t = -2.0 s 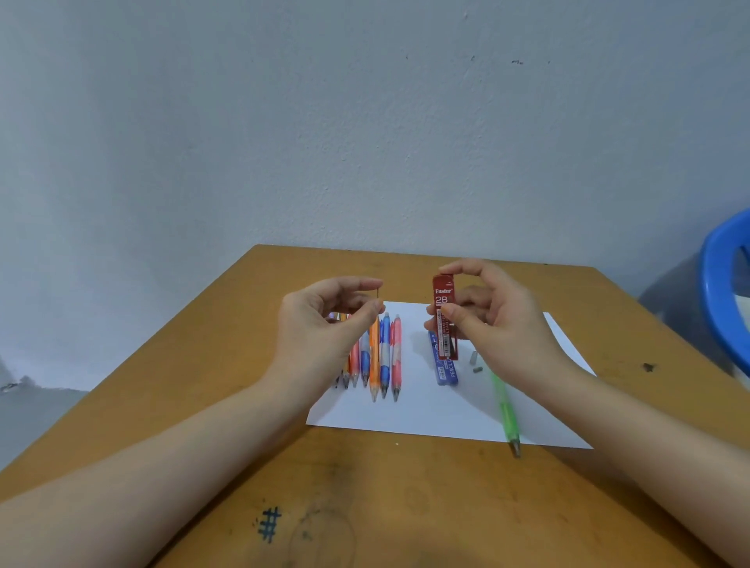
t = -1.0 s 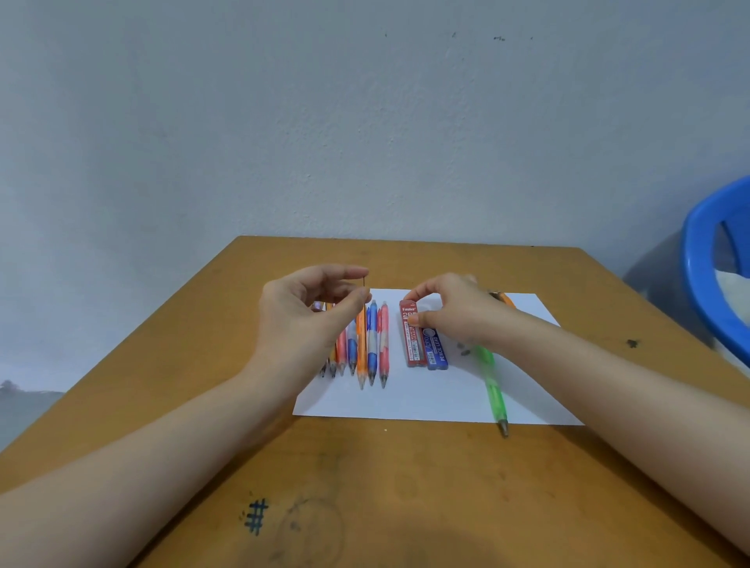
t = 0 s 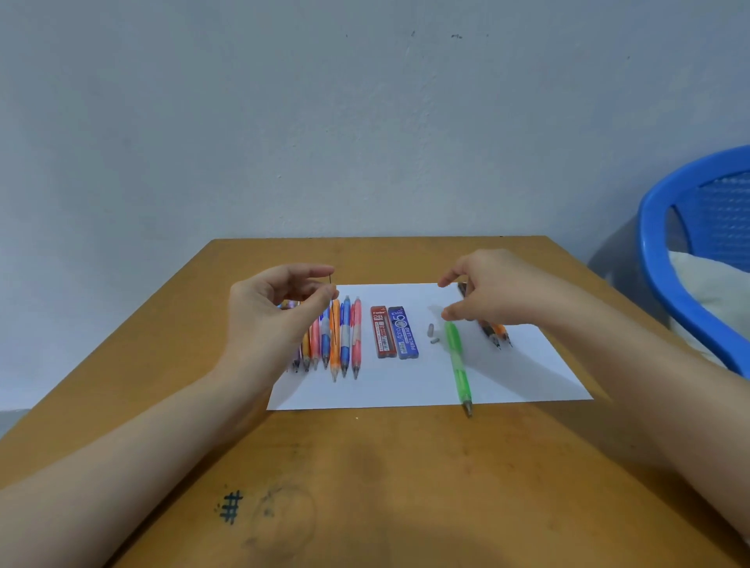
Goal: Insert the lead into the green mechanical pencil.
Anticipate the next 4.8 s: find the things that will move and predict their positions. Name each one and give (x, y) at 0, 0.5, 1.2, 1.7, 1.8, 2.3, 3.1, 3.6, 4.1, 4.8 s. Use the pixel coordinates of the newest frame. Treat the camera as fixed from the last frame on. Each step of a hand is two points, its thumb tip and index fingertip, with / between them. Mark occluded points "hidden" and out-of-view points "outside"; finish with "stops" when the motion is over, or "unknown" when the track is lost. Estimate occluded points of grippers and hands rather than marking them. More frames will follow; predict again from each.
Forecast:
thin pencil lead: (330, 282) (321, 275) (324, 276) (329, 276) (329, 276) (333, 279) (339, 283) (344, 275) hidden hidden
green mechanical pencil: (458, 367) (468, 353) (393, 306) (389, 309) (389, 309) (389, 312) (390, 313) (376, 306) (376, 319) (372, 321)
left hand: (331, 283)/(332, 265) (323, 277)/(321, 260) (288, 248)/(284, 241) (294, 251)/(289, 246) (295, 252)/(289, 245) (303, 254)/(295, 249) (312, 261)/(305, 253) (337, 279)/(340, 263) (350, 286)/(343, 248) (351, 290)/(349, 261)
right hand: (438, 312)/(435, 283) (446, 339)/(439, 301) (388, 307)/(360, 268) (380, 312)/(356, 270) (380, 311)/(356, 271) (381, 313)/(355, 276) (380, 314)/(353, 277) (370, 312)/(359, 273) (363, 315)/(354, 269) (360, 317)/(353, 269)

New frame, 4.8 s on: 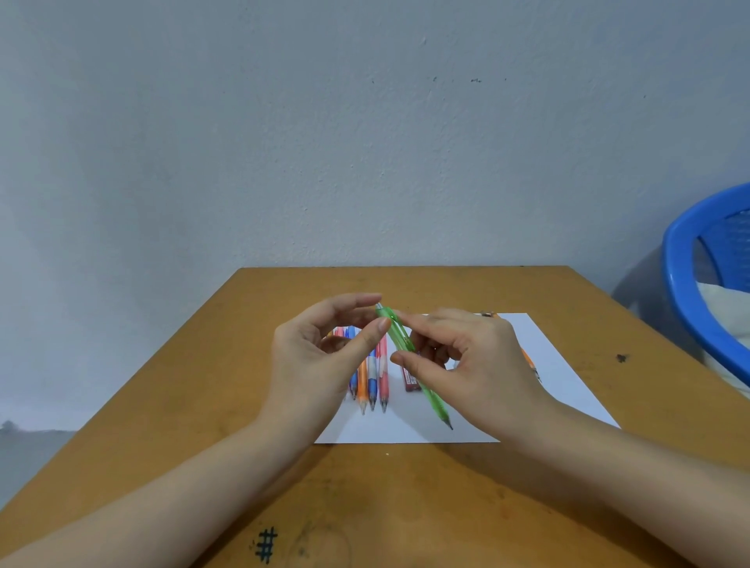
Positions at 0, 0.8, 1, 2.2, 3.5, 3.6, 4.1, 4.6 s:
green mechanical pencil: (411, 360) (359, 304) (362, 310) (389, 351) (368, 362) stops
small pencil eraser: hidden (461, 374) (462, 376) (420, 336) (415, 340) (414, 342) stops
left hand: (387, 326)/(384, 298) (361, 307)/(366, 285) (364, 310)/(369, 294) (405, 354)/(405, 340) (408, 355)/(411, 341) (412, 357)/(410, 342) (405, 358)/(408, 346) (403, 356)/(406, 343)
right hand: (393, 352)/(386, 304) (456, 333)/(439, 328) (455, 376)/(469, 365) (430, 323)/(420, 333) (418, 333)/(416, 337) (414, 336)/(415, 339) (437, 330)/(429, 330) (449, 367)/(444, 356)

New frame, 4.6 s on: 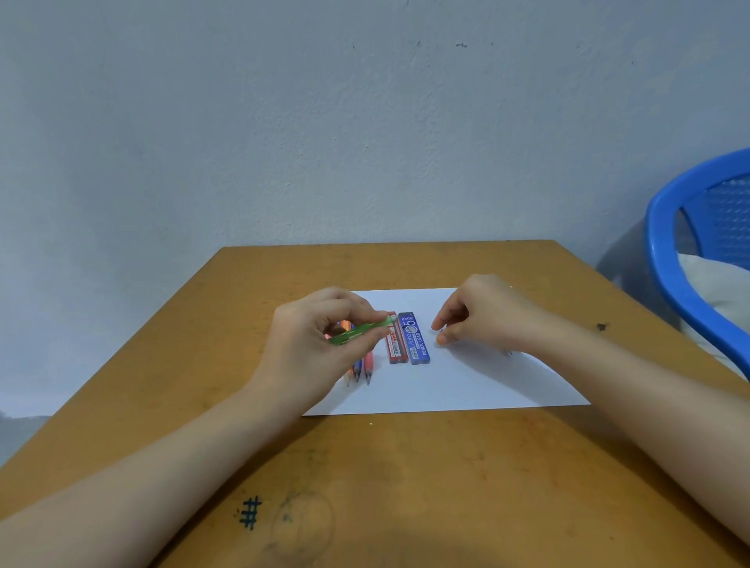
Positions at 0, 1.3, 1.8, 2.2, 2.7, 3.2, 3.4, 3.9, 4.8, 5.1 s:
green mechanical pencil: (348, 335) (346, 336) (346, 335) (383, 309) (441, 302) (466, 313) (464, 318) (465, 318) (446, 304) (424, 307)
clear pencil cap: (439, 334) (396, 316) (394, 315) (428, 267) hidden hidden hidden hidden (478, 247) (451, 255)
left hand: (385, 327)/(388, 315) (383, 331)/(377, 327) (384, 325)/(380, 320) (372, 332)/(374, 304) (394, 315)/(411, 345) (405, 315)/(470, 395) (402, 312)/(471, 392) (396, 304)/(473, 394) (408, 325)/(452, 386) (411, 336)/(437, 372)
right hand: (434, 339)/(429, 329) (396, 321)/(392, 312) (389, 321)/(387, 311) (428, 268)/(420, 265) (465, 250)/(449, 253) (489, 246)/(499, 285) (484, 251)/(497, 285) (483, 252)/(498, 284) (475, 234)/(456, 262) (416, 282)/(406, 270)

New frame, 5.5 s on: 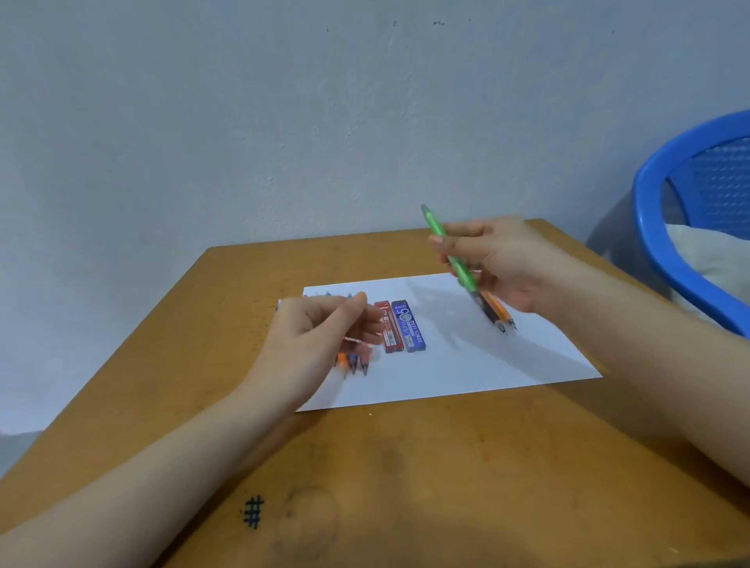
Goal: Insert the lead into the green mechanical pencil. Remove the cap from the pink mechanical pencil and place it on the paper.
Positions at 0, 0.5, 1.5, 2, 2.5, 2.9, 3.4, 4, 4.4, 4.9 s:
green mechanical pencil: (451, 254) (479, 292) (475, 302) stops
clear pencil cap: (424, 208) (458, 263) hidden hidden hidden hidden hidden hidden hidden hidden
pink mechanical pencil: (363, 350) (363, 350) (363, 350) (363, 350) (381, 355) (395, 357) (379, 319) (336, 307) (329, 275) (330, 301)
clear pencil cap: (360, 296) (360, 296) (360, 296) (360, 296) (368, 312) (366, 323) (343, 267) (328, 242) (366, 250) (386, 275)
left hand: (357, 296)/(379, 319) (336, 300)/(344, 288) (344, 319)/(350, 308) (330, 308)/(334, 287) (333, 313)/(326, 287) (335, 313)/(326, 289) (326, 290)/(333, 268) (344, 277)/(333, 246) (355, 283)/(357, 252) (370, 301)/(373, 273)
right hand: (427, 245)/(428, 239) (454, 292)/(467, 271) (460, 277)/(465, 275) (375, 335)/(355, 321) (368, 351)/(362, 350) (387, 353)/(375, 328) (387, 331)/(372, 309) (367, 327)/(359, 314) (388, 278)/(383, 257) (386, 275)/(383, 271)

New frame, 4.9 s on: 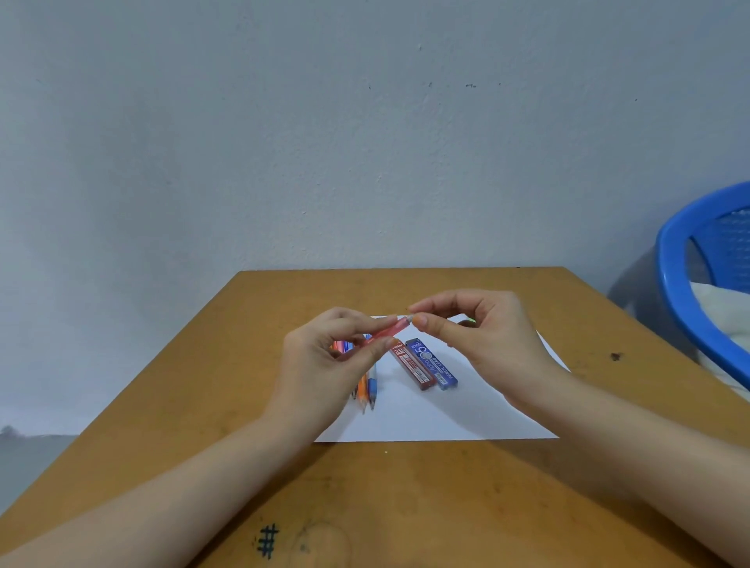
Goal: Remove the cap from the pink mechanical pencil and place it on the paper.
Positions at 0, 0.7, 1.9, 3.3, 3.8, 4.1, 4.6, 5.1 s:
pink mechanical pencil: (367, 342) (361, 341) (361, 343) (368, 353) (360, 351) (360, 351) (383, 344) (398, 350)
clear pencil cap: (412, 316) (454, 339) (428, 363) stops
small pencil eraser: hidden (405, 317) (405, 320) (414, 338) (443, 359) (438, 371) stops
left hand: (394, 340)/(400, 314) (391, 337)/(394, 311) (389, 339)/(392, 312) (396, 354)/(400, 337) (392, 347)/(392, 336) (391, 346)/(393, 335) (388, 348)/(395, 319) (407, 353)/(413, 328)
right hand: (411, 316)/(410, 312) (452, 332)/(450, 339) (426, 360)/(421, 360) (423, 332)/(417, 335) (444, 346)/(443, 353) (436, 364)/(439, 371) (421, 320)/(413, 310) (413, 322)/(417, 304)

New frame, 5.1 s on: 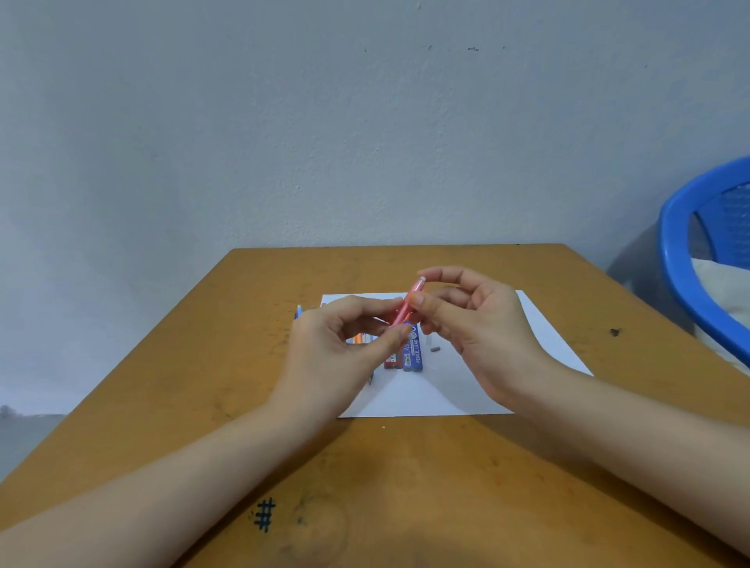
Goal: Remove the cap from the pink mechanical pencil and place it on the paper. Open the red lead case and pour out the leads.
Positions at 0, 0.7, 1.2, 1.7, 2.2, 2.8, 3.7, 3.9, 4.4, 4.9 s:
red lead case: (393, 356) (393, 356) (393, 356) (393, 356) (381, 324) (382, 289) (399, 300) (406, 305) (441, 267) (428, 290)
pink mechanical pencil: (396, 324) (464, 374) (459, 377) stops
left hand: (405, 328)/(411, 302) (369, 336)/(356, 303) (371, 336)/(356, 303) (371, 336)/(356, 303) (363, 320)/(350, 291) (379, 311)/(373, 272) (383, 319)/(389, 286) (398, 325)/(399, 289) (360, 285)/(381, 279) (333, 272)/(399, 301)
right hand: (411, 296)/(415, 278) (442, 330)/(443, 325) (437, 330)/(441, 330) (385, 356)/(395, 295) (367, 319)/(376, 291) (410, 287)/(407, 262) (429, 297)/(411, 278) (411, 320)/(398, 295) (429, 279)/(431, 253) (439, 292)/(405, 268)

